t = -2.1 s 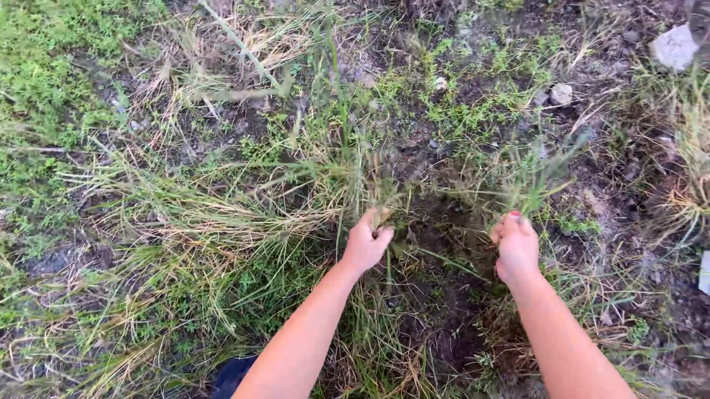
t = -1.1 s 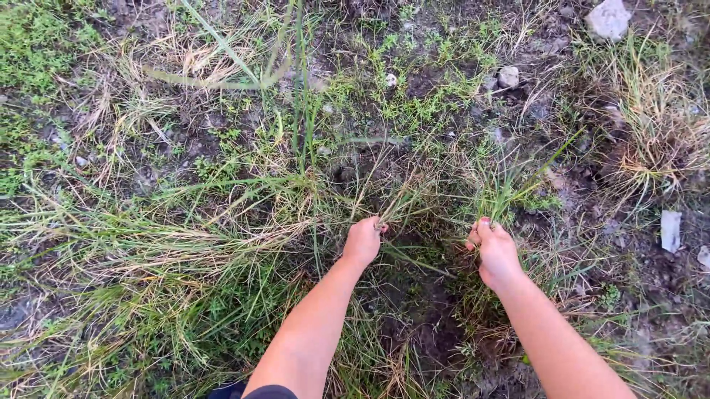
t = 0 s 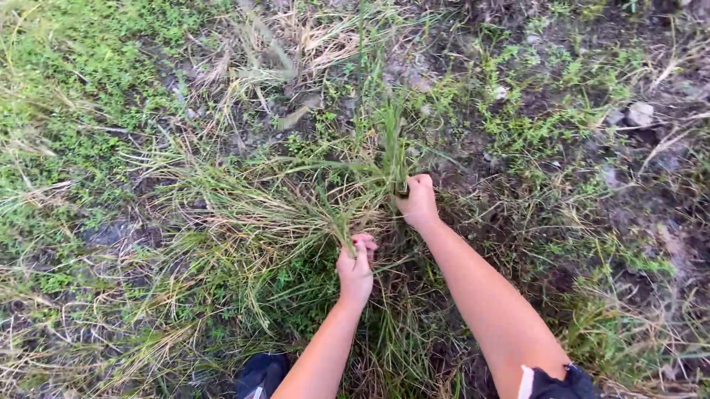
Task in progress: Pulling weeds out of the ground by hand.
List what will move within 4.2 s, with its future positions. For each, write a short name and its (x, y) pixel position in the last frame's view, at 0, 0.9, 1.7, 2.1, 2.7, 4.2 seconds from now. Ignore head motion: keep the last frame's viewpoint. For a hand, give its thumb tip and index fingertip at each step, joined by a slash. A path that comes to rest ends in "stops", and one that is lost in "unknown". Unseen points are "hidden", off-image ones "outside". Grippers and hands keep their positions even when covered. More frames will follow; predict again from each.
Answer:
thin bunch of green and dry grass: (344, 233) (345, 226) (378, 208) (382, 206) (426, 236) hidden
large clump of tall grass: (397, 166) (433, 166) (437, 185) (430, 184) (520, 256) (671, 340)
left hand: (359, 239)/(369, 239) (359, 231)/(361, 225) (398, 234)/(385, 218) (397, 232)/(383, 216) (445, 264)/(418, 237) (537, 322)/(541, 298)
right hand: (392, 197)/(398, 181) (420, 183)/(412, 184) (426, 198)/(420, 197) (422, 199)/(412, 198) (514, 274)/(507, 280) (590, 308)/(612, 291)

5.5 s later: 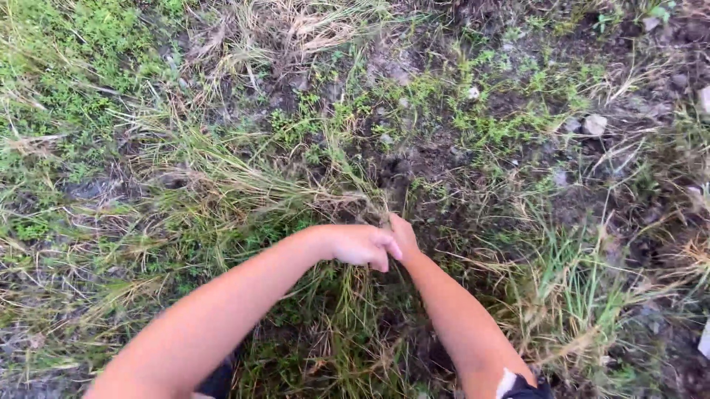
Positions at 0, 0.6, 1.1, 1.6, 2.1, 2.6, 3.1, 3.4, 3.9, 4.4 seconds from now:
long weed stalks with soil clod: (372, 205) (401, 238) (520, 208) (507, 188) (497, 213) (495, 215) (462, 198) (455, 194) (459, 195) (465, 200)
small bunch of green weeds: hidden hidden hidden (367, 137) (374, 141) (372, 165) (309, 114) (309, 131) (337, 144) (340, 146)
left hand: (384, 266)/(398, 259) (292, 202)/(300, 186) (329, 185)/(326, 151) (383, 173)/(374, 124) (374, 147)/(373, 161) (379, 181)/(371, 195) (310, 117)/(312, 144) (321, 149)/(304, 130) (324, 155)/(328, 144) (324, 150)/(329, 143)
right hand: (385, 219)/(377, 220) (424, 258)/(423, 267) (528, 231)/(518, 236) (509, 210)/(502, 212) (492, 224)/(482, 224) (488, 228)/(479, 232) (457, 211)/(448, 214) (451, 210)/(443, 214) (452, 211)/(445, 212) (458, 214)/(450, 216)

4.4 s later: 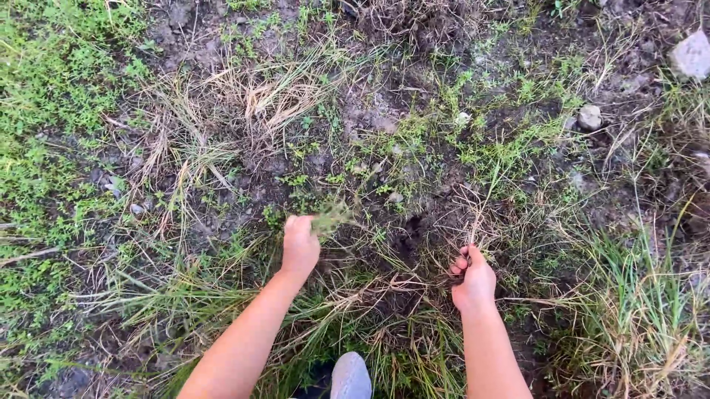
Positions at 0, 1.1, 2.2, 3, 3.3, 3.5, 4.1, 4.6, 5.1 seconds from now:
long weed stalks with soil clod: (474, 231) (511, 198) (493, 126) (505, 219) (539, 204) (533, 205) (549, 256) outside (639, 325)
small bunch of green weeds: (327, 218) (426, 134) (405, 159) (422, 178) (429, 187) (432, 187) (454, 204) (636, 229) (642, 284)
left hand: (312, 229)/(315, 221) (419, 152)/(405, 145) (402, 179)/(410, 169) (426, 197)/(424, 203) (432, 204)/(428, 214) (433, 205)/(429, 216) (458, 222)/(452, 231) (645, 251)/(618, 260) (652, 303)/(623, 287)
right hand: (473, 246)/(467, 251) (507, 215)/(499, 221) (475, 151)/(500, 135) (498, 243)/(497, 237) (510, 217)/(554, 204) (514, 220)/(542, 211) (563, 277)/(572, 261) outside (646, 323)/(637, 309)

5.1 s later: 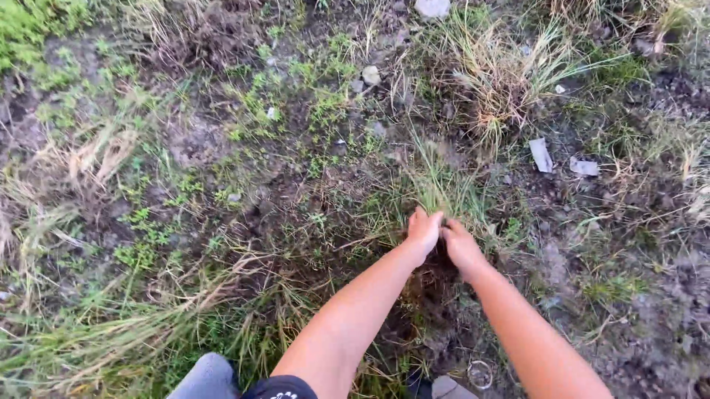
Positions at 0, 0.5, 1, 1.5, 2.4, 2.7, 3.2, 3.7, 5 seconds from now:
wispy bunch of grass blades: hidden hidden hidden hidden hidden hidden (262, 279) (266, 242) (155, 287)
green grass shoots with roots: hidden hidden hidden hidden hidden hidden hidden (294, 315) (263, 317)
left hand: (439, 213)/(428, 208) (456, 208)/(460, 216) (419, 226)/(400, 190) (232, 317)/(240, 292) (222, 330)/(233, 314) (227, 329)/(235, 312) (263, 294)/(264, 272) (272, 248)/(278, 261) (157, 296)/(175, 311)
right hand: (445, 231)/(443, 222) (468, 192)/(444, 187) (384, 191)/(377, 168) (338, 223)/(340, 212) (333, 347)/(345, 329) (316, 312)/(319, 299) (310, 320)/(310, 311) (308, 322)/(307, 314) (257, 331)/(250, 320)

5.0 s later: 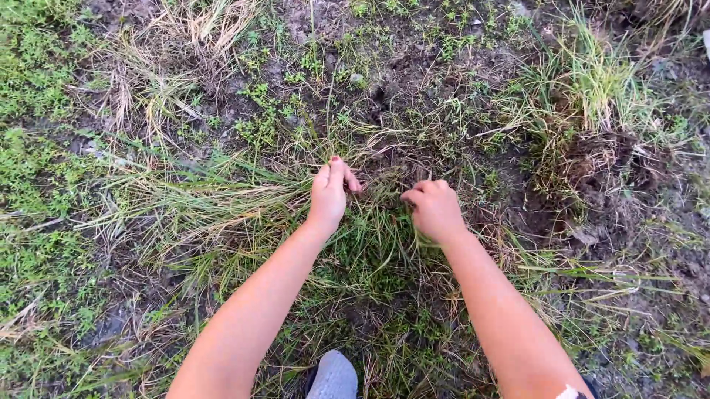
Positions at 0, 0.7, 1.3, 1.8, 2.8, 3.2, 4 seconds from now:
wispy bunch of grass blades: (332, 150) (332, 159) (351, 163) (362, 176) (366, 170) (324, 174) (371, 193)
green grass shoots with roots: (416, 197) (429, 154) (487, 187) (583, 177) (541, 207) (423, 185) (467, 204)
left hand: (335, 158)/(349, 176) (338, 168)/(350, 188) (353, 174)/(356, 183) (349, 191)/(356, 177) (367, 169)/(373, 172) (319, 164)/(332, 164) (358, 206)/(376, 190)
right hand: (413, 207)/(405, 197) (421, 163)/(415, 173) (476, 199)/(470, 212) (575, 181)/(555, 193) (525, 215)/(514, 223) (420, 212)/(426, 191) (457, 211)/(447, 222)

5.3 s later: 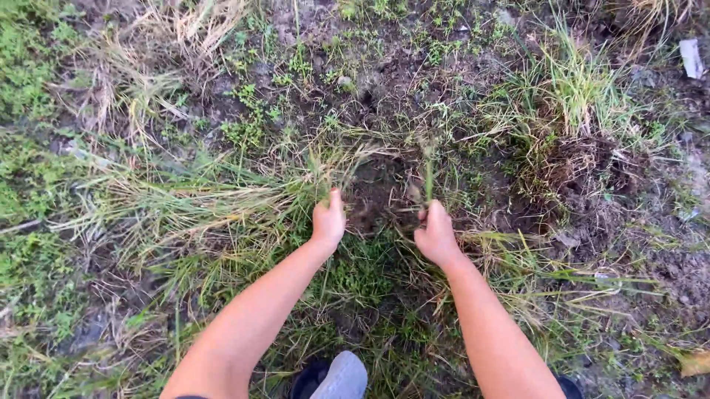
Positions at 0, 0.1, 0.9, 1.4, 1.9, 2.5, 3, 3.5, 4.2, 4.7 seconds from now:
wispy bunch of grass blades: (326, 183) (318, 166) (321, 174) (352, 182) (424, 159) (592, 101) (609, 84) hidden hidden hidden
green grass shoots with roots: (428, 191) (404, 193) (442, 199) (525, 201) (607, 134) (701, 102) (660, 90) hidden hidden hidden
left hand: (332, 183)/(344, 204) (320, 178)/(331, 201) (329, 182)/(336, 204) (356, 189)/(359, 215) (439, 169)/(441, 193) (606, 122)/(603, 131) (634, 88)/(559, 76) (535, 208)/(533, 150) (344, 218)/(344, 207) (328, 197)/(320, 194)
right hand: (418, 224)/(421, 209) (404, 230)/(410, 208) (431, 215)/(428, 220) (508, 219)/(497, 232) (595, 147)/(587, 152) (679, 131)/(679, 118) (664, 106)/(666, 86) (680, 76)/(593, 84) (421, 186)/(420, 177) (379, 185)/(386, 172)

